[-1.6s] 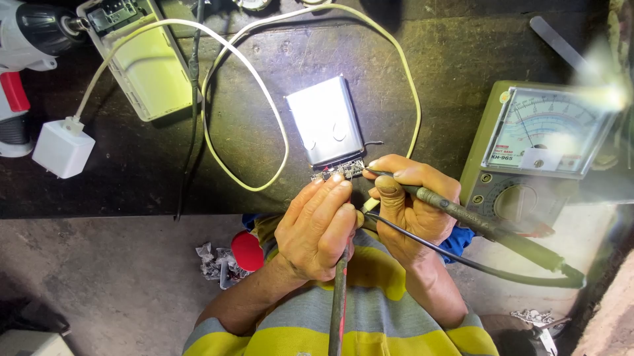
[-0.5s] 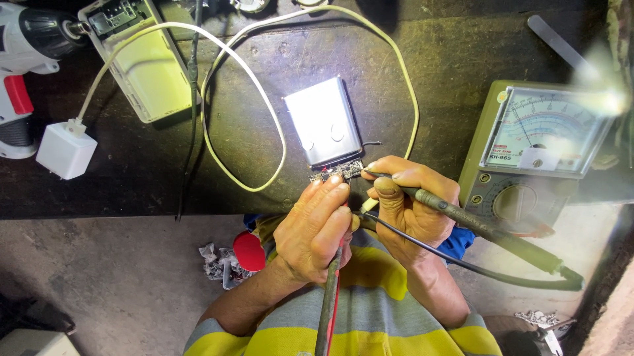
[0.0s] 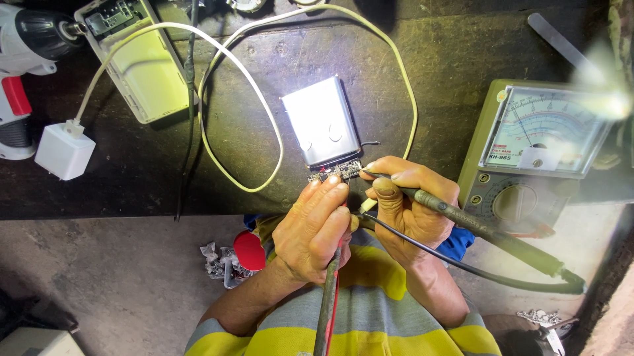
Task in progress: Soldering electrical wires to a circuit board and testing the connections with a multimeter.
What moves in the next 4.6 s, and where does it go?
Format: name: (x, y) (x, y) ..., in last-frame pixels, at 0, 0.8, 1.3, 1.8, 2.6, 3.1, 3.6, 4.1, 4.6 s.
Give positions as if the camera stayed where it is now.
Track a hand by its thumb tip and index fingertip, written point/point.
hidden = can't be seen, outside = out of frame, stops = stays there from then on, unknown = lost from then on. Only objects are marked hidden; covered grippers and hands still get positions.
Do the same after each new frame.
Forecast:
red multimeter probe: (330, 284) (331, 282) (340, 282) (340, 284) (330, 282) (297, 275) stops
black multimeter probe: (469, 222) (468, 222) (467, 222) (465, 220) (467, 234) (419, 269) (411, 273) (407, 272) (399, 273)
left hand: (357, 222)/(348, 209) (357, 220)/(348, 207) (361, 220)/(352, 208) (359, 220)/(353, 208) (358, 220)/(351, 207) (343, 217)/(336, 202) (343, 215)/(336, 199) stops
right hand: (380, 173)/(393, 181) (380, 175)/(394, 183) (378, 174)/(392, 183) (376, 171)/(391, 182) (373, 175)/(390, 187) (364, 221)/(387, 223) (361, 224)/(378, 226) (351, 224)/(376, 227) (356, 226)/(370, 230)

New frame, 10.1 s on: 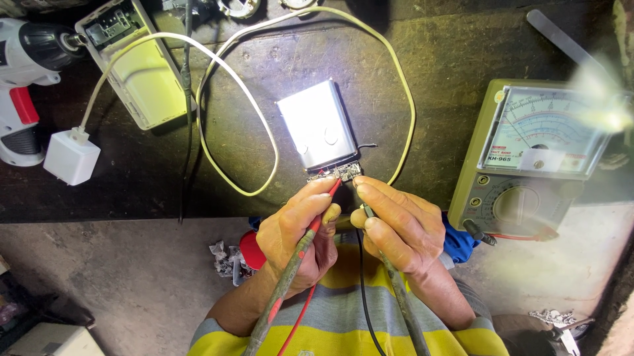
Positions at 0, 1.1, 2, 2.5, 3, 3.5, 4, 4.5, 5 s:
right hand: (363, 230)/(365, 231) (366, 230)/(364, 230) (357, 230)/(370, 233) (364, 247)/(368, 235) (362, 248)/(362, 236) (366, 239)/(362, 234) (363, 231)/(362, 234) (357, 235)/(370, 233) (367, 208)/(378, 213)

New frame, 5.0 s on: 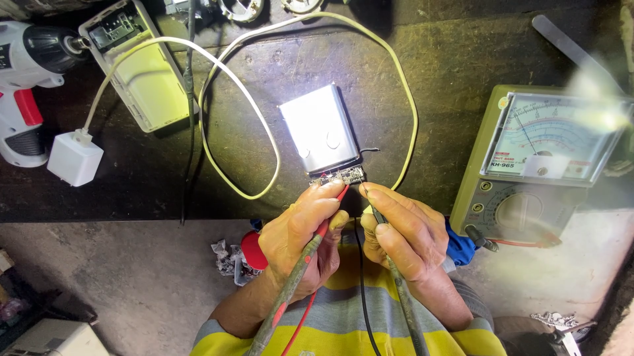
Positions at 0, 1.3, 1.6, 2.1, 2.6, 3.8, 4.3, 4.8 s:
red multimeter probe: (295, 276) (292, 272) (291, 272) (322, 280) (322, 286) stops
black multimeter probe: (397, 276) (399, 275) (402, 274) (467, 247) (467, 231) (462, 232) (465, 243) (456, 248)
left hand: (337, 224)/(336, 202) (335, 219)/(334, 198) (336, 216)/(339, 201) (342, 238)/(347, 222) (334, 238)/(345, 219) (348, 232)/(345, 213) (347, 236)/(345, 212) (352, 232)/(346, 211)
right hand: (367, 212)/(378, 217) (367, 213)/(383, 229) (368, 208)/(379, 214) (405, 207)/(428, 205) (383, 189)/(377, 176) (375, 180)/(394, 180) (374, 185)/(393, 186) (366, 193)/(386, 195)

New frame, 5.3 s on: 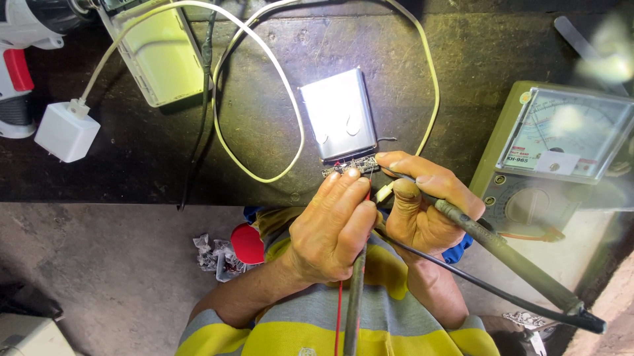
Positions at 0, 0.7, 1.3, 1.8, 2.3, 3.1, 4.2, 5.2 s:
red multimeter probe: (358, 274) (356, 279) (353, 283) (351, 283) (313, 277) (312, 266) stops
black multimeter probe: (482, 235) (462, 230) (456, 231) (460, 239) (409, 275) (407, 266) stops
left hand: (380, 217)/(375, 201) (363, 223)/(370, 207) (355, 231)/(361, 214) (354, 233)/(362, 211) (363, 215)/(360, 191) (365, 204)/(360, 187) (368, 199)/(365, 181) (363, 198)/(361, 183)
right hand: (393, 180)/(413, 181) (381, 188)/(406, 184) (386, 191)/(413, 186) (391, 192)/(409, 188) (375, 224)/(401, 240) (374, 227)/(387, 229) (370, 223)/(384, 230) (373, 229)/(391, 231)

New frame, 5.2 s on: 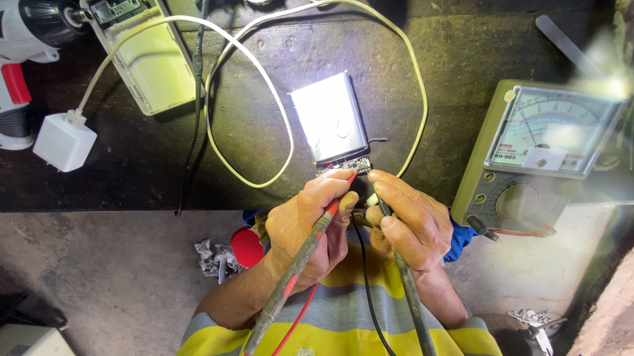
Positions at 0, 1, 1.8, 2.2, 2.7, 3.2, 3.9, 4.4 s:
red multimeter probe: (299, 263) (300, 262) (294, 260) (294, 262) (267, 277) (273, 279) (292, 282) (299, 278)
black multimeter probe: (401, 262) (399, 261) (399, 261) (408, 263) (450, 262) (436, 274) (412, 279) (397, 270)
left hand: (352, 198)/(349, 183) (353, 198)/(351, 184) (352, 193)/(350, 182) (351, 198)/(351, 187) (305, 241)/(299, 223) (314, 246)/(310, 228) (334, 244)/(333, 226) (345, 223)/(342, 207)
right hand: (363, 228)/(381, 229) (364, 224)/(378, 230) (366, 223)/(380, 230) (364, 214)/(383, 225) (404, 230)/(427, 229) (376, 236)/(391, 228) (372, 231)/(386, 238) (358, 234)/(367, 229)

